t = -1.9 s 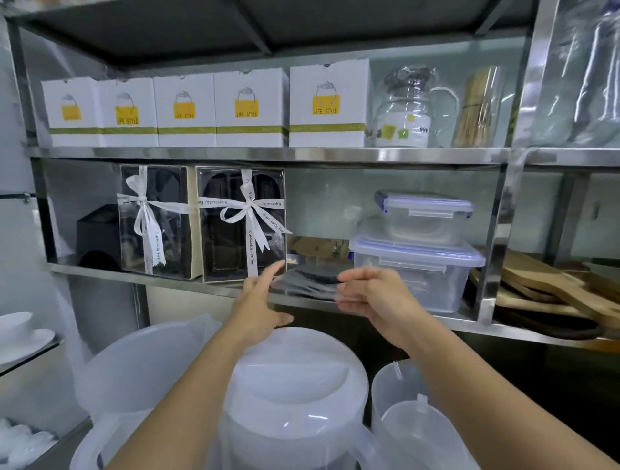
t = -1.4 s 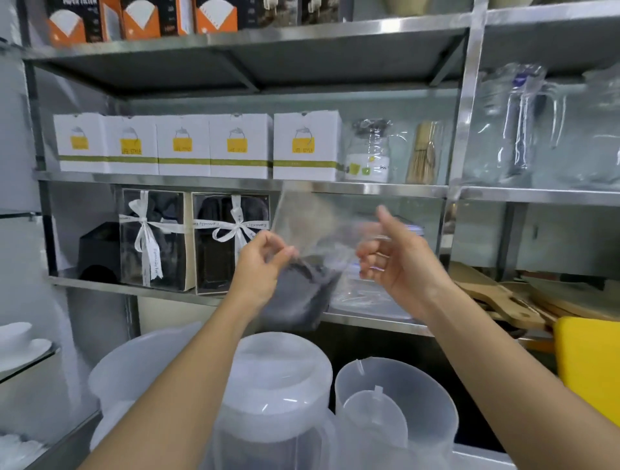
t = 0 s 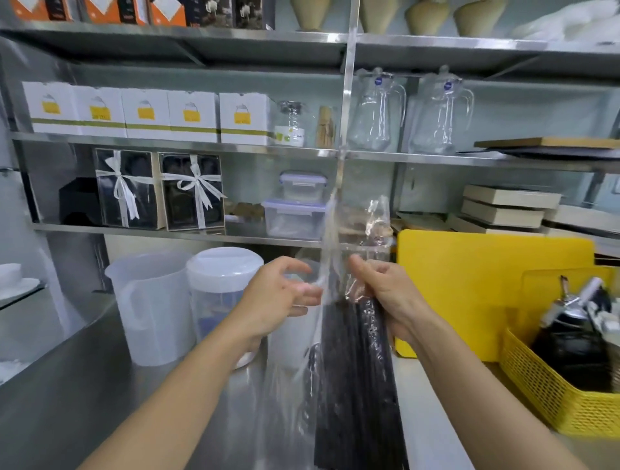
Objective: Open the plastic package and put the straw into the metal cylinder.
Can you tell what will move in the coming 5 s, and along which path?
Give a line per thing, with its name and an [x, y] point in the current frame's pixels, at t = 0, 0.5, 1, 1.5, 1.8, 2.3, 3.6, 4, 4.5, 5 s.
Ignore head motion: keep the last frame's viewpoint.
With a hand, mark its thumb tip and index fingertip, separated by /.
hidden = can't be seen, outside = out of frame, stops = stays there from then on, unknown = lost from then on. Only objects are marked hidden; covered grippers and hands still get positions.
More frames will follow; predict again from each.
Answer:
clear plastic bag: [339, 334] [374, 347] [351, 346] [353, 325] [374, 347] [354, 339] [389, 336] [415, 328] [404, 335] [398, 327]
bunch of black straws: [358, 388] [387, 406] [383, 406] [377, 382] [387, 385] [364, 394] [382, 401] [397, 382] [392, 395] [398, 385]
left hand: [307, 285]/[312, 270] [355, 315]/[341, 319] [345, 320]/[346, 317] [353, 277]/[324, 290] [362, 339]/[368, 248] [355, 300]/[354, 302] [362, 290]/[357, 281] [345, 276]/[284, 182] [328, 283]/[329, 279] [321, 278]/[301, 256]
right hand: [344, 259]/[358, 285] [392, 283]/[398, 295] [367, 340]/[356, 330] [392, 333]/[392, 331] [386, 334]/[392, 334] [408, 356]/[409, 330] [421, 350]/[426, 349] [467, 360]/[459, 352] [449, 356]/[449, 357] [455, 353]/[460, 346]

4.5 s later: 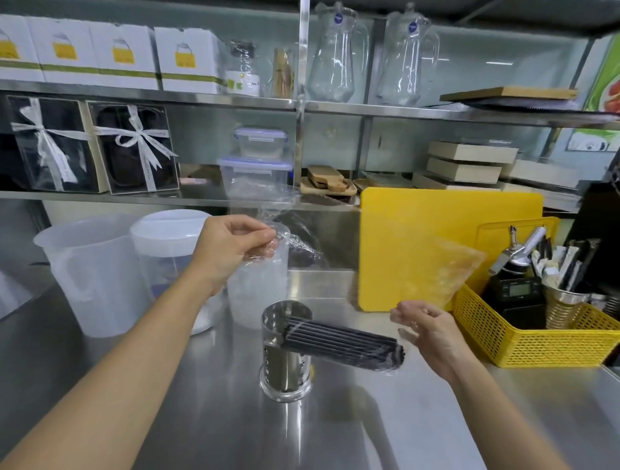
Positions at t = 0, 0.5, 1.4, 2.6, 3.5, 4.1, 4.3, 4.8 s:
clear plastic bag: [354, 286] [349, 279] [389, 270] [372, 251] [279, 231] [269, 229] [268, 228] [300, 183]
bunch of black straws: [342, 344] [349, 336] [383, 335] [390, 298] [308, 290] [291, 316] stops
left hand: [274, 237]/[274, 231] [268, 232]/[246, 210] [394, 201]/[392, 205] [325, 197]/[329, 198] [208, 237]/[208, 236] [200, 241]/[201, 240] [201, 239]/[203, 237] [219, 184]/[218, 185]
right hand: [398, 304]/[399, 306] [405, 301]/[410, 295] [450, 304]/[447, 305] [436, 246]/[436, 248] [305, 176]/[313, 179] [338, 197]/[335, 200] [331, 215]/[330, 216] [376, 160]/[377, 164]

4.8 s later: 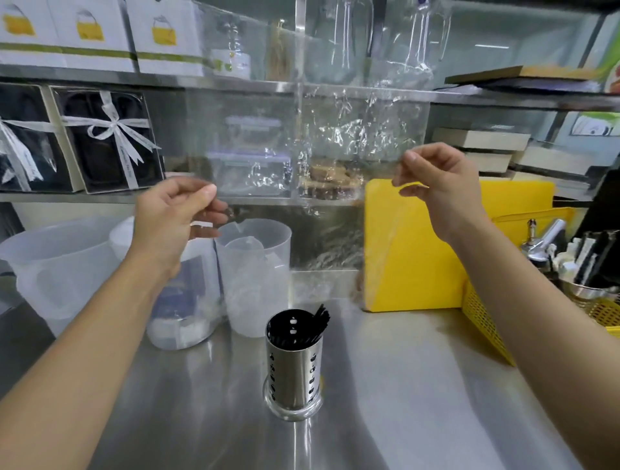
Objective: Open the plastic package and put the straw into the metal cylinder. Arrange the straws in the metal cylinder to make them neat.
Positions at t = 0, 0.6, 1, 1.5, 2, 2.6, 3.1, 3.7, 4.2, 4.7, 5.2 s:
clear plastic bag: [305, 179] [448, 399] [452, 469] [450, 460] [427, 429] stops
bunch of black straws: [298, 331] [298, 331] [298, 331] [298, 331] [298, 331] [303, 320] [294, 320] stops
left hand: [214, 186]/[212, 187] [368, 347]/[359, 360] [392, 442]/[379, 458] [377, 429]/[361, 426] [293, 326]/[298, 332] [313, 331]/[304, 295] [303, 303]/[299, 290] [302, 306]/[298, 289] [303, 305]/[295, 284] [286, 307]/[284, 293] [292, 294]/[287, 294]
right hand: [402, 153]/[405, 158] [519, 319]/[523, 323] [542, 448]/[545, 455] [509, 414]/[519, 417] [364, 345]/[363, 341] [311, 331]/[308, 312] [303, 302]/[306, 303] [293, 298]/[289, 295] [290, 297]/[288, 297] [292, 296]/[293, 297] [294, 295]/[291, 292]

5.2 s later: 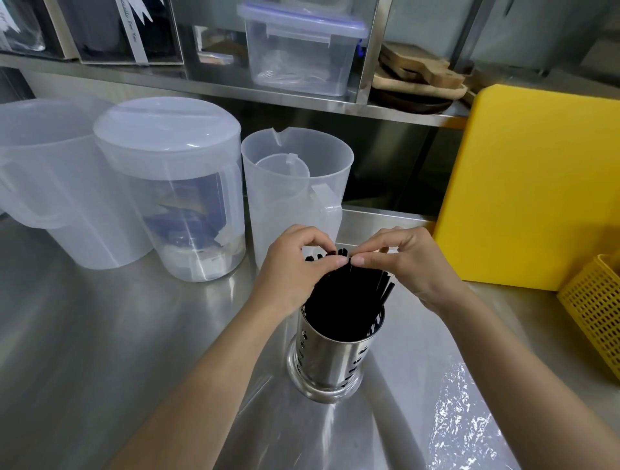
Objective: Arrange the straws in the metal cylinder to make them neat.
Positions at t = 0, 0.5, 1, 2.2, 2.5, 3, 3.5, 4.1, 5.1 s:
left hand: [346, 254]/[340, 254] [371, 264]/[368, 243] [363, 204]/[369, 190] [333, 231]/[333, 235] [368, 262]/[363, 250] [364, 272]/[370, 254] [377, 244]/[375, 248] [358, 251]/[357, 250] [362, 241]/[389, 226]
right hand: [350, 256]/[347, 253] [352, 240]/[347, 233] [378, 199]/[374, 181] [380, 262]/[381, 262] [368, 282]/[380, 284] [368, 279]/[371, 282] [375, 239]/[376, 232] [353, 266]/[353, 266] [363, 228]/[360, 226]

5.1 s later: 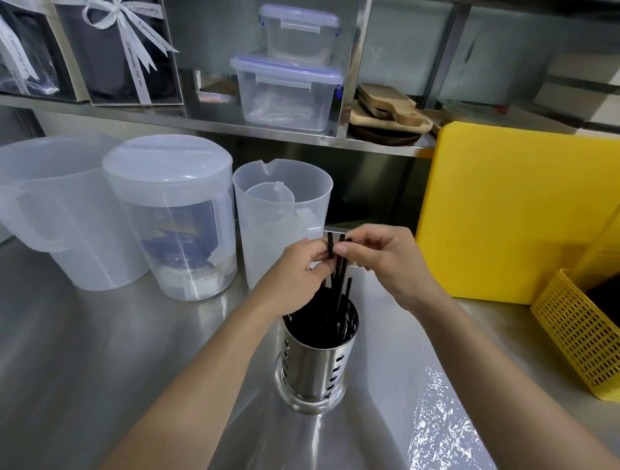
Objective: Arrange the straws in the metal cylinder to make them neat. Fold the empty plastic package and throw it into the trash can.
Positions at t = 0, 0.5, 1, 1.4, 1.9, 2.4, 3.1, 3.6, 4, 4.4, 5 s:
clear plastic bag: [455, 431] [455, 431] [455, 431] [455, 431] [455, 431] [455, 431] [455, 431] [455, 431] outside outside outside
bunch of black straws: [323, 312] [317, 307] [314, 304] [314, 304] [315, 304] [325, 312] [312, 303] stops
left hand: [336, 258]/[359, 244] [345, 247]/[358, 226] [316, 207]/[323, 190] [277, 183]/[276, 174] [302, 226]/[305, 224] [327, 253]/[316, 242] [460, 412]/[433, 367] outside/[427, 433] outside outside outside
right hand: [335, 246]/[331, 244] [336, 227]/[330, 214] [355, 225]/[348, 225] [338, 257]/[322, 233] [342, 215]/[337, 214] [344, 257]/[352, 271] [459, 372]/[467, 334] outside outside outside outside

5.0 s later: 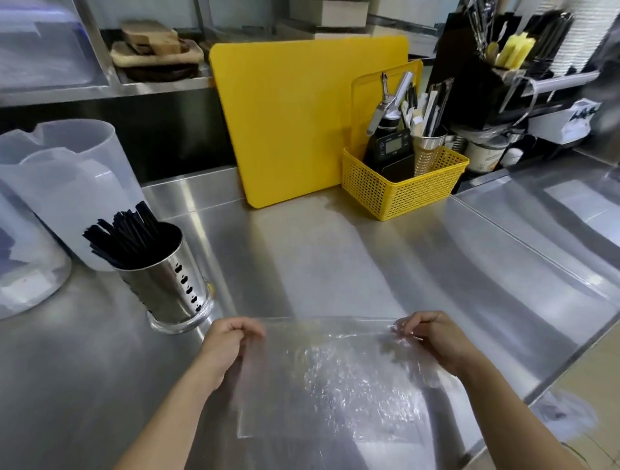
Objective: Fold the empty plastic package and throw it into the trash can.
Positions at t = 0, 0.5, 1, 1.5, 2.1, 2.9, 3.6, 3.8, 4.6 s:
clear plastic bag: [334, 380] [329, 372] [311, 342] [303, 359] [304, 406] [272, 395] [260, 469] outside [540, 400]
left hand: [241, 340]/[265, 338] [271, 335]/[270, 313] [224, 297]/[235, 306] [280, 340]/[271, 347] [251, 347]/[262, 354] [248, 369]/[243, 375] [233, 412]/[223, 417] [225, 404]/[251, 415] [425, 377]/[421, 389]
right hand: [405, 337]/[403, 336] [385, 319]/[377, 307] [350, 322]/[349, 303] [348, 334]/[354, 330] [363, 349]/[357, 348] [322, 368]/[324, 358] [342, 408]/[332, 399] [363, 396]/[348, 405] [513, 373]/[526, 378]

